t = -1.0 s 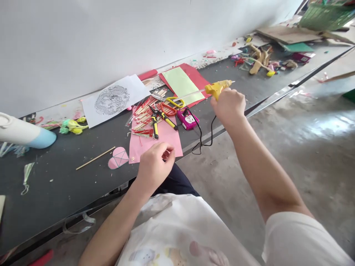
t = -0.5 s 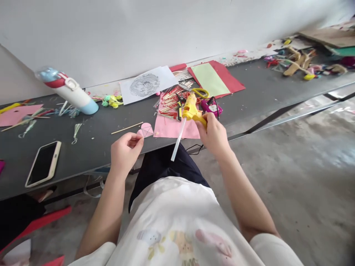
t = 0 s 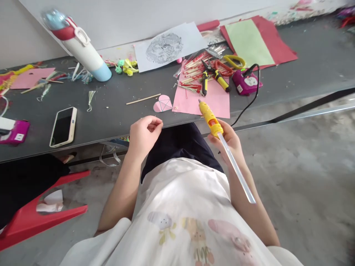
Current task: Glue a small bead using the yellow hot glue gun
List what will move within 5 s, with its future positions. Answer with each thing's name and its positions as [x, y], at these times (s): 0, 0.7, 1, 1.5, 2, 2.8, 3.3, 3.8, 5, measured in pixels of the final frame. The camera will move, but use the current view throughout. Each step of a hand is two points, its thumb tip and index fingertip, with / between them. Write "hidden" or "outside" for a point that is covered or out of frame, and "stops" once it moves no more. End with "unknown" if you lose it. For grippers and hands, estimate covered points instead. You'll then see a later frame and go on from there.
yellow hot glue gun: [211, 120] [214, 119] [214, 120] [217, 118] [214, 118] [196, 124] [195, 127] [200, 127] [202, 118]
left hand: [160, 126]/[161, 125] [169, 108]/[171, 112] [171, 106]/[172, 110] [170, 107]/[171, 108] [167, 105]/[170, 107] [162, 108]/[165, 109] [163, 106]/[166, 106] [166, 106]/[170, 106] [169, 107]/[171, 108]
right hand: [207, 136]/[212, 122] [204, 129]/[205, 125] [203, 130]/[203, 129] [205, 127]/[207, 132] [206, 129]/[203, 131] [190, 131]/[188, 125] [190, 134]/[189, 129] [191, 133]/[192, 129] [191, 126]/[191, 128]

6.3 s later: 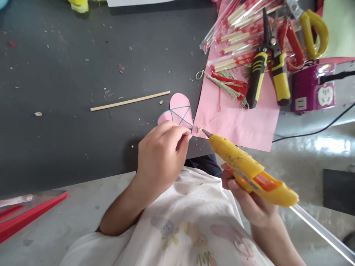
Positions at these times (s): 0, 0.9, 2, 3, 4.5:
yellow hot glue gun: [250, 171] [251, 162] [246, 161] [244, 162] [249, 164]
left hand: [185, 134]/[188, 137] [193, 131]/[199, 129] [194, 130]/[192, 134] [192, 129]/[193, 134] [196, 130]/[195, 132]
right hand: [228, 183]/[224, 174] [230, 174]/[227, 172] [229, 175]/[227, 173] [228, 174]/[226, 169] [230, 175]/[231, 177]

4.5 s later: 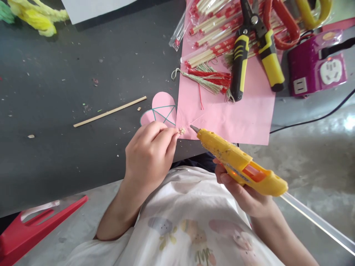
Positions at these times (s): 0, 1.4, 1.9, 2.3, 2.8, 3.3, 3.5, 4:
left hand: [176, 133]/[177, 136] [175, 133]/[177, 137] [175, 150]/[182, 133] [177, 153]/[180, 135] [177, 150]/[179, 132] [176, 134]/[177, 136] stops
right hand: [220, 176]/[221, 178] [219, 175]/[220, 176] [221, 176]/[220, 176] [221, 176]/[219, 171] [221, 176]/[218, 170] [221, 176]/[220, 173] stops

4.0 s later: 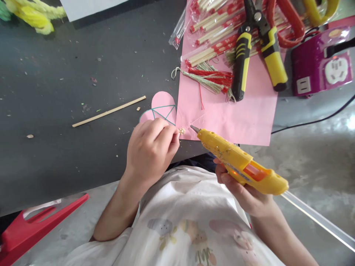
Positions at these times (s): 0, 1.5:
yellow hot glue gun: [240, 162] [243, 152]
right hand: [221, 175]/[220, 176] [220, 168]/[214, 166]

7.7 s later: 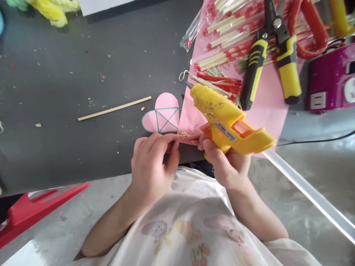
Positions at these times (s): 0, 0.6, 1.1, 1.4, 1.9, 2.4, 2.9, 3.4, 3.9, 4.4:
left hand: [174, 144]/[179, 139] [176, 134]/[175, 139] [177, 135]/[176, 138] [176, 135]/[175, 140] [173, 143]/[180, 140] [170, 145]/[183, 139] [172, 145]/[181, 140] [173, 146]/[178, 140] [176, 148]/[180, 141] [182, 146]/[182, 138]
right hand: [204, 143]/[196, 135] [203, 143]/[199, 133] [203, 144]/[199, 135] [202, 144]/[198, 140] [203, 143]/[197, 137] [204, 144]/[196, 138] [203, 144]/[196, 138] [203, 143]/[196, 140] [203, 144]/[199, 146] [201, 146]/[196, 146]

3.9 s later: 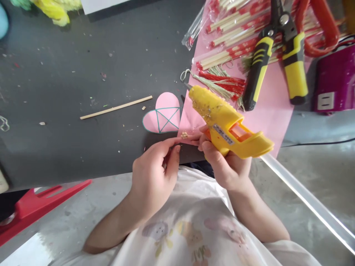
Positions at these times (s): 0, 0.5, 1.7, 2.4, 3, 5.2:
yellow hot glue gun: [225, 124] [223, 124] [217, 121] [259, 126] [353, 138] outside
left hand: [176, 148]/[181, 142] [182, 146]/[183, 138] [183, 150]/[184, 138] [166, 153]/[171, 142] [151, 182]/[162, 171] [187, 175]/[192, 161]

